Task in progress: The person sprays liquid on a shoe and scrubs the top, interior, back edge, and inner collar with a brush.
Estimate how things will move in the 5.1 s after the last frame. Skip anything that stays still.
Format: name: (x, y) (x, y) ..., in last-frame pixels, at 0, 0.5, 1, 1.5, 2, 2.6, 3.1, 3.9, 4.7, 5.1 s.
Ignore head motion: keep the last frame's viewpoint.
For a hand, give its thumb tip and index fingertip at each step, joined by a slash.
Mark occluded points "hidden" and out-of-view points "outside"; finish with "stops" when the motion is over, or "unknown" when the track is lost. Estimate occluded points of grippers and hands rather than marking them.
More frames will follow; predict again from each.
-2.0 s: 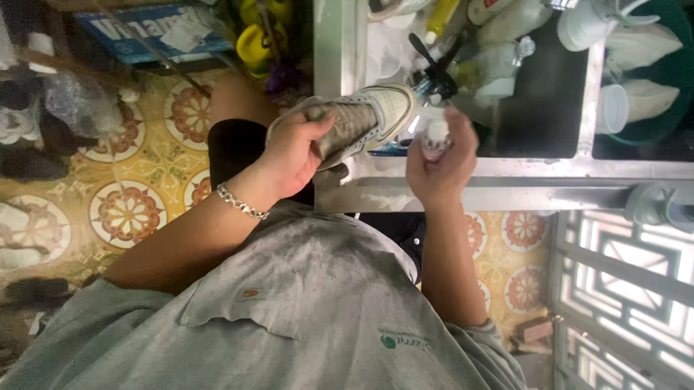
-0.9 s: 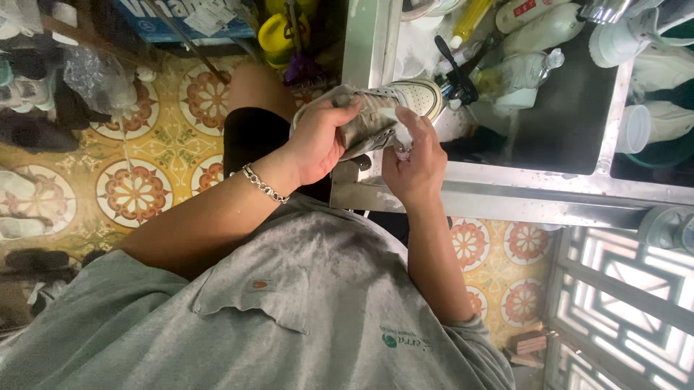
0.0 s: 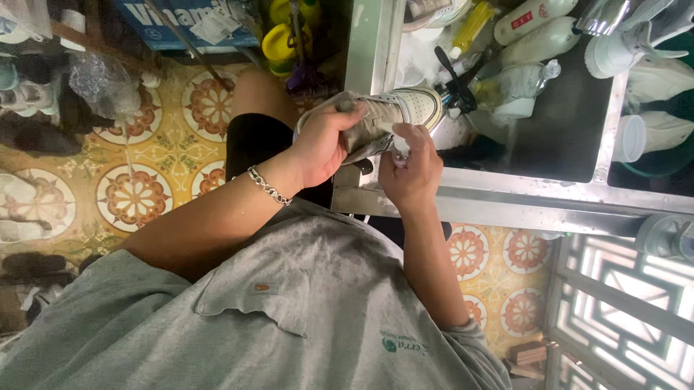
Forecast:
white laceless sneaker: (372, 122) (373, 124) (372, 123) (372, 122) (371, 123) (373, 121) (372, 120) (377, 112) stops
small pink bottle with white pump nozzle: (400, 151) (405, 151) (399, 150) (401, 149) (399, 150) (401, 146) (402, 147) (568, 138) (524, 129) (524, 129)
left hand: (368, 100)/(375, 99) (370, 103)/(377, 102) (366, 102)/(372, 100) (367, 103)/(375, 102) (368, 101)/(374, 98) (368, 101)/(372, 97) (367, 102)/(370, 99) (364, 108)/(377, 101) (350, 111)/(371, 115) (353, 102)/(371, 116)
right hand: (398, 149)/(397, 125) (399, 148)/(410, 125) (397, 145)/(402, 122) (399, 145)/(404, 120) (395, 149)/(397, 125) (397, 144)/(404, 115) (396, 143)/(400, 122) (573, 125)/(616, 126) (483, 123)/(493, 127) (456, 82)/(451, 87)

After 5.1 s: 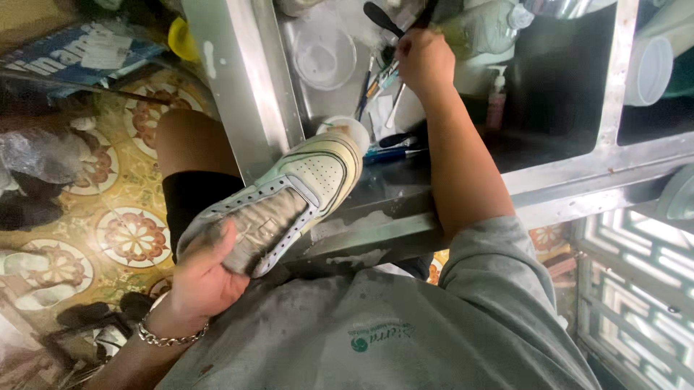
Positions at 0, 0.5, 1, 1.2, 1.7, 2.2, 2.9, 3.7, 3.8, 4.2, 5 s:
small teal brush: hidden hidden hidden hidden hidden hidden hidden (443, 89) (440, 113) (428, 124) (449, 79)
black handled brush: (408, 138) (408, 138) (408, 138) (408, 138) (454, 101) (430, 78) stops
left hand: (231, 224)/(273, 207) (237, 220)/(276, 200) (236, 228)/(266, 208) (240, 210)/(279, 199) (236, 210)/(273, 195) (238, 209)/(275, 185) (229, 198)/(279, 192) (244, 202)/(285, 186) (243, 198)/(279, 178) (247, 199)/(284, 178) (247, 196)/(286, 178)
right hand: (403, 47)/(400, 54) (425, 77)/(427, 90) (462, 121)/(462, 109) (434, 147)/(423, 121) (456, 112)/(448, 99) (457, 116)/(466, 117) (358, 159)/(362, 152) (435, 103)/(445, 79) (428, 128)/(446, 111) (424, 132)/(435, 141) (432, 115)/(465, 71)

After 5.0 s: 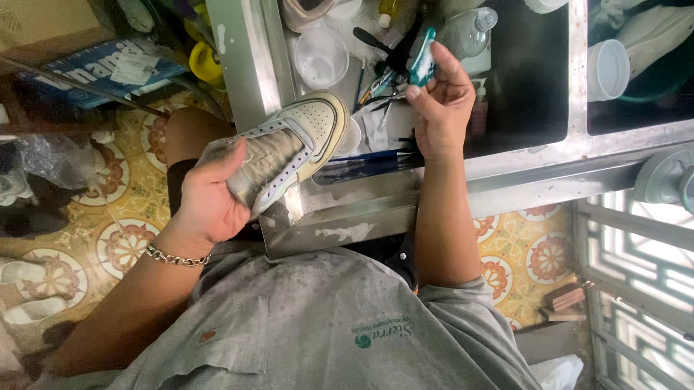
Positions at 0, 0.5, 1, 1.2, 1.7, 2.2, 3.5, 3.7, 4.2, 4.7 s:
white laceless sneaker: (276, 157) (276, 155) (269, 147) (271, 151) (268, 147) (267, 140) (273, 137) (272, 139) (266, 144) (267, 166)
small teal brush: (422, 58) (434, 64) (406, 123) (407, 122) (410, 120) (413, 118) (413, 118) (413, 118) (413, 118) hidden
left hand: (243, 143)/(280, 138) (242, 142)/(279, 135) (244, 129)/(276, 130) (242, 152)/(279, 145) (234, 145)/(277, 142) (228, 132)/(276, 131) (239, 136)/(285, 136) (237, 138)/(280, 135) (240, 133)/(278, 130) (272, 170)/(281, 147)
right hand: (409, 89)/(434, 51) (435, 82)/(437, 57) (409, 132)/(403, 113) (399, 104)/(396, 106) (408, 68)/(408, 73) (459, 104)/(465, 118) (423, 91)/(424, 99) (359, 121)/(352, 115) (322, 132)/(320, 125) (359, 141)/(365, 139)

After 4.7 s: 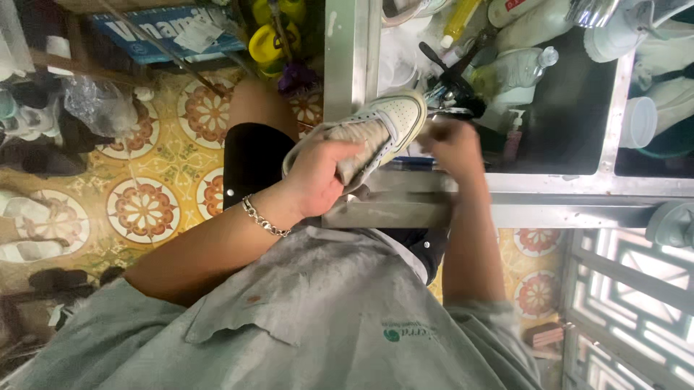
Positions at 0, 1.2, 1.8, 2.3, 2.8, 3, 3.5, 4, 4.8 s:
white laceless sneaker: (361, 139) (388, 149) (385, 145) (391, 143) (390, 148) (390, 151) (391, 149) (391, 151) (390, 145)
yellow wooden scrub brush: (429, 134) (445, 128) (425, 137) (393, 152) (398, 146) (429, 128) (423, 133) (394, 152) (384, 157)
left hand: (371, 141)/(373, 125) (384, 180)/(413, 152) (371, 179)/(394, 160) (371, 185)/(392, 166) (388, 185)/(400, 173) (383, 188)/(407, 162) (385, 189)/(408, 162) (391, 185)/(416, 163) (376, 163)/(365, 166)
right hand: (420, 139)/(424, 139) (429, 152)/(433, 146) (417, 154)/(415, 160) (386, 164)/(377, 175) (392, 161)/(393, 172) (419, 147)/(423, 140) (415, 146)/(414, 155) (390, 164)/(388, 177) (378, 168)/(377, 167)

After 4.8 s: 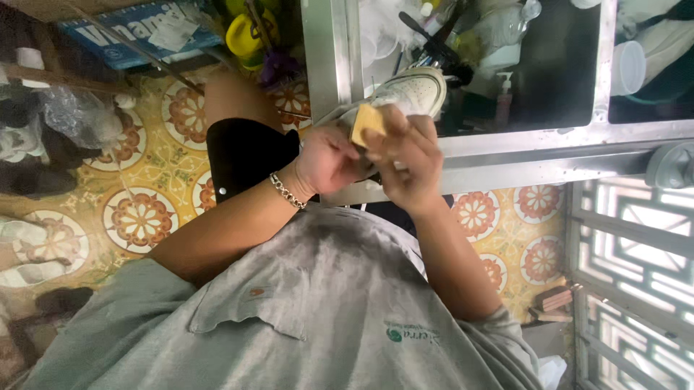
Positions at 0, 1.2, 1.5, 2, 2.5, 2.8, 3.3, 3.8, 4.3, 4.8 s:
yellow wooden scrub brush: (374, 128) (370, 153) (405, 140) (413, 115) (377, 157) (371, 158) (421, 116) (374, 161) (358, 168) (409, 123)
left hand: (368, 138)/(356, 142) (355, 104)/(389, 123) (357, 96)/(395, 106) (361, 91)/(397, 93) (369, 110)/(386, 117) (362, 95)/(385, 111) (359, 84)/(397, 104) (370, 140)/(377, 101) (357, 93)/(377, 115) (358, 92)/(396, 101)
right hand: (369, 140)/(368, 138) (370, 167)/(370, 172) (392, 159)/(394, 129) (414, 93)/(420, 109) (384, 125)/(396, 141) (382, 125)/(401, 141) (421, 99)/(423, 117) (385, 123)/(395, 136) (379, 124)/(389, 142) (411, 99)/(424, 123)

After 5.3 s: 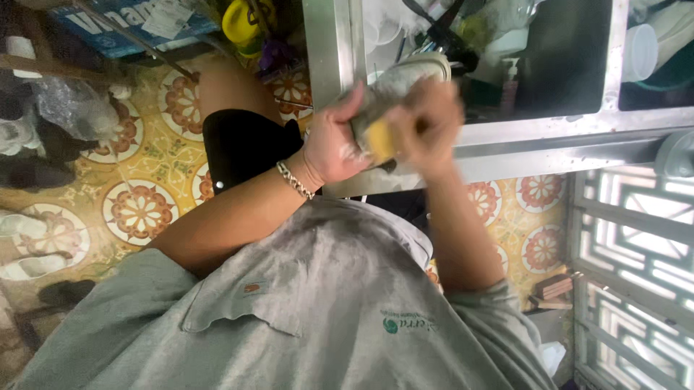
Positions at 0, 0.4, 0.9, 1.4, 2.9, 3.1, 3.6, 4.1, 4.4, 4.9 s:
yellow wooden scrub brush: (386, 139) (424, 104) (391, 128) (369, 137) (382, 111) (368, 122) (410, 90) (421, 90) (421, 87) (393, 102)
left hand: (357, 86)/(394, 94) (359, 81)/(398, 87) (354, 85)/(392, 96) (370, 128)/(372, 83) (398, 147)/(411, 112) (386, 150)/(403, 127) (401, 153)/(412, 112) (405, 155)/(410, 122) (414, 144)/(412, 104) (393, 148)/(394, 143)
right hand: (389, 110)/(402, 126) (416, 91)/(422, 109) (397, 102)/(408, 123) (403, 91)/(413, 119) (393, 75)/(403, 106) (398, 75)/(410, 107) (422, 64)/(426, 90) (425, 69)/(429, 97) (424, 65)/(431, 94) (406, 73)/(416, 100)

